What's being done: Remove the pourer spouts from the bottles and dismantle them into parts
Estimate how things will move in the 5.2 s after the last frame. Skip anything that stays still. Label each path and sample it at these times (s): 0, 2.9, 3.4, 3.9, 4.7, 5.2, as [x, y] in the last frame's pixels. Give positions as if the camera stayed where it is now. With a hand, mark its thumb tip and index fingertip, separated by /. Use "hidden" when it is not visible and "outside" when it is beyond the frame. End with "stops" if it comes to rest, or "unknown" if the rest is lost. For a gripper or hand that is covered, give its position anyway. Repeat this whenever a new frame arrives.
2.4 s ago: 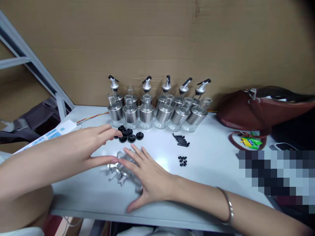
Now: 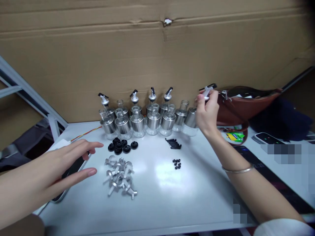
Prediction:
glass bottle with steel sleeve: [192, 118] [193, 187] [189, 119] [183, 120] stops
silver spout body: [207, 94] [211, 144] [207, 108] [202, 108] [166, 179] [165, 185]
black spout lever: [209, 87] [206, 135] [207, 104] [202, 104] [166, 166] [167, 172]
right hand: [200, 96]/[199, 95] [194, 162]/[198, 163] [192, 110]/[195, 109] [189, 107]/[195, 103] [165, 173]/[164, 176] [166, 176]/[170, 179]

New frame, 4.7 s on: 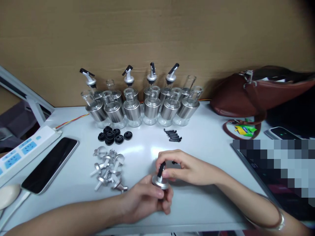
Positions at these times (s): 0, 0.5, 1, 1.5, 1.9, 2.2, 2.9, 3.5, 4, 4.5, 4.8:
silver spout body: [160, 181] [159, 188] [162, 191] [164, 196] [162, 187] [164, 181] [162, 177] [166, 186] [164, 186] [162, 178] [160, 176]
black spout lever: [161, 168] [162, 177] [168, 155] [172, 138] [181, 139] [179, 143] stops
small black spout cap: hidden hidden hidden [168, 182] [163, 171] [167, 167] [166, 165] hidden hidden hidden hidden
black rubber stopper: hidden [155, 193] [157, 196] hidden hidden hidden hidden [171, 197] [166, 192] [162, 188] [159, 186]
left hand: [166, 199]/[170, 188] [178, 203]/[163, 204] [180, 203]/[167, 204] [182, 215]/[168, 198] [172, 195]/[162, 188] [172, 189]/[170, 189] [164, 183]/[170, 187] [173, 198]/[174, 190] [171, 194]/[172, 189] [171, 186]/[171, 181] [170, 184]/[168, 179]
right hand: [159, 174]/[159, 176] [160, 181]/[165, 179] [161, 182]/[167, 185] [168, 140]/[164, 144] [185, 139]/[184, 142] [185, 143]/[184, 142] [179, 140]/[181, 139] [164, 168]/[177, 184] [165, 164]/[178, 182] [161, 160]/[172, 177] [161, 158]/[170, 173]

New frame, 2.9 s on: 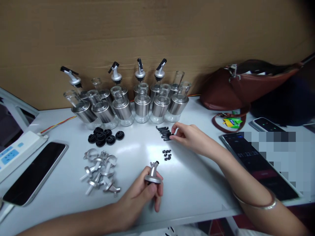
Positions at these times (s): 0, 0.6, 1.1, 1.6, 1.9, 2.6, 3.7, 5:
silver spout body: [153, 176] [157, 183] [156, 184] [153, 176] [152, 174] [149, 173] [153, 178] [149, 167]
black rubber stopper: hidden [162, 194] [157, 190] [153, 186] [151, 184] [148, 185] [150, 186] [140, 168]
left hand: [154, 181]/[162, 185] [162, 195]/[166, 187] [161, 192]/[163, 186] [161, 184]/[162, 178] [160, 182]/[160, 176] [141, 172]/[155, 179] [149, 172]/[160, 187] [145, 163]/[151, 174]
right hand: [171, 136]/[173, 135] [154, 167]/[168, 181] [154, 163]/[168, 179] [151, 158]/[163, 174] [151, 156]/[161, 170] [152, 158]/[159, 170] [153, 159]/[163, 172] [167, 137]/[162, 137]

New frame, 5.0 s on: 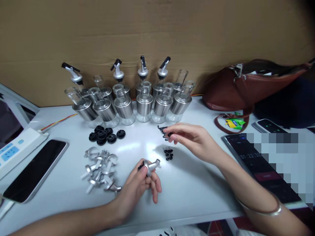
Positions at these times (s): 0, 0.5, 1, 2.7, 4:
silver spout body: [151, 167] [151, 166] [153, 167] [196, 144] [125, 192]
black rubber stopper: [142, 168] [144, 167] hidden [115, 173] [120, 131]
left hand: [147, 163]/[152, 174] [150, 164]/[152, 173] [147, 163]/[157, 176] [125, 168]/[120, 163] [117, 131]/[120, 121]
right hand: [170, 137]/[164, 136] [182, 154]/[179, 156] [175, 156]/[172, 148] [204, 146]/[191, 162] [146, 206]/[131, 193]

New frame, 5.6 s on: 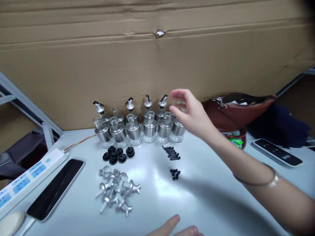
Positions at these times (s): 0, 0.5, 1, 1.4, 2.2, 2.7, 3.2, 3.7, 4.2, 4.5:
glass bottle with steel sleeve: [161, 116] [161, 116] [190, 87] [154, 176] [162, 219] [160, 200] [161, 201] [168, 169] [172, 125] [167, 127]
silver spout body: [163, 104] [163, 104] [253, 39] [173, 152] [157, 165] [158, 156] [163, 140] [190, 141] [189, 117] [177, 123]
black spout lever: [164, 98] [164, 99] [168, 112] [178, 144] [156, 153] [158, 141] [164, 134] [193, 137] [190, 114] [177, 120]
right hand: [171, 108]/[169, 96] [159, 108]/[161, 93] [172, 91]/[173, 80] [147, 156]/[159, 158] [153, 167]/[152, 175] [159, 135]/[153, 153] [151, 142]/[154, 147] [171, 144]/[177, 147] [176, 113]/[179, 115] [168, 120]/[169, 120]

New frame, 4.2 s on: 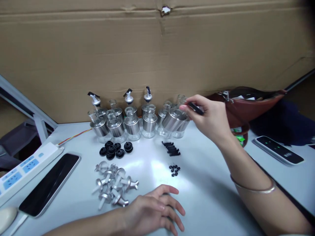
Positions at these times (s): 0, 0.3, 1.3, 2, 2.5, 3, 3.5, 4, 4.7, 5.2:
glass bottle with steel sleeve: [174, 120] [168, 121] [163, 109] stops
silver spout body: [194, 111] [179, 118] [160, 180] [157, 190] [162, 211] [165, 199] [164, 199] [163, 200] [158, 197] [164, 213]
black spout lever: [195, 108] [180, 115] [163, 171] [159, 179] [182, 166] [178, 152] [172, 153] [168, 157] stops
small black spout cap: hidden hidden hidden hidden [164, 201] [164, 186] [164, 187] [164, 189] [159, 184] hidden
left hand: [164, 212]/[178, 195] [163, 209]/[177, 195] [168, 206]/[168, 188] [171, 206]/[158, 200] outside/[170, 219] [176, 208]/[174, 205] [177, 211]/[173, 205] [177, 209]/[173, 204] [173, 218]/[167, 205] outside/[171, 219]
right hand: [179, 107]/[182, 109] [170, 114]/[171, 114] [154, 172]/[152, 174] [154, 197]/[149, 175] [174, 161]/[169, 173] [175, 147]/[180, 150] [173, 155]/[176, 156] [178, 157]/[179, 157] [158, 184]/[168, 202] [163, 176]/[177, 191]

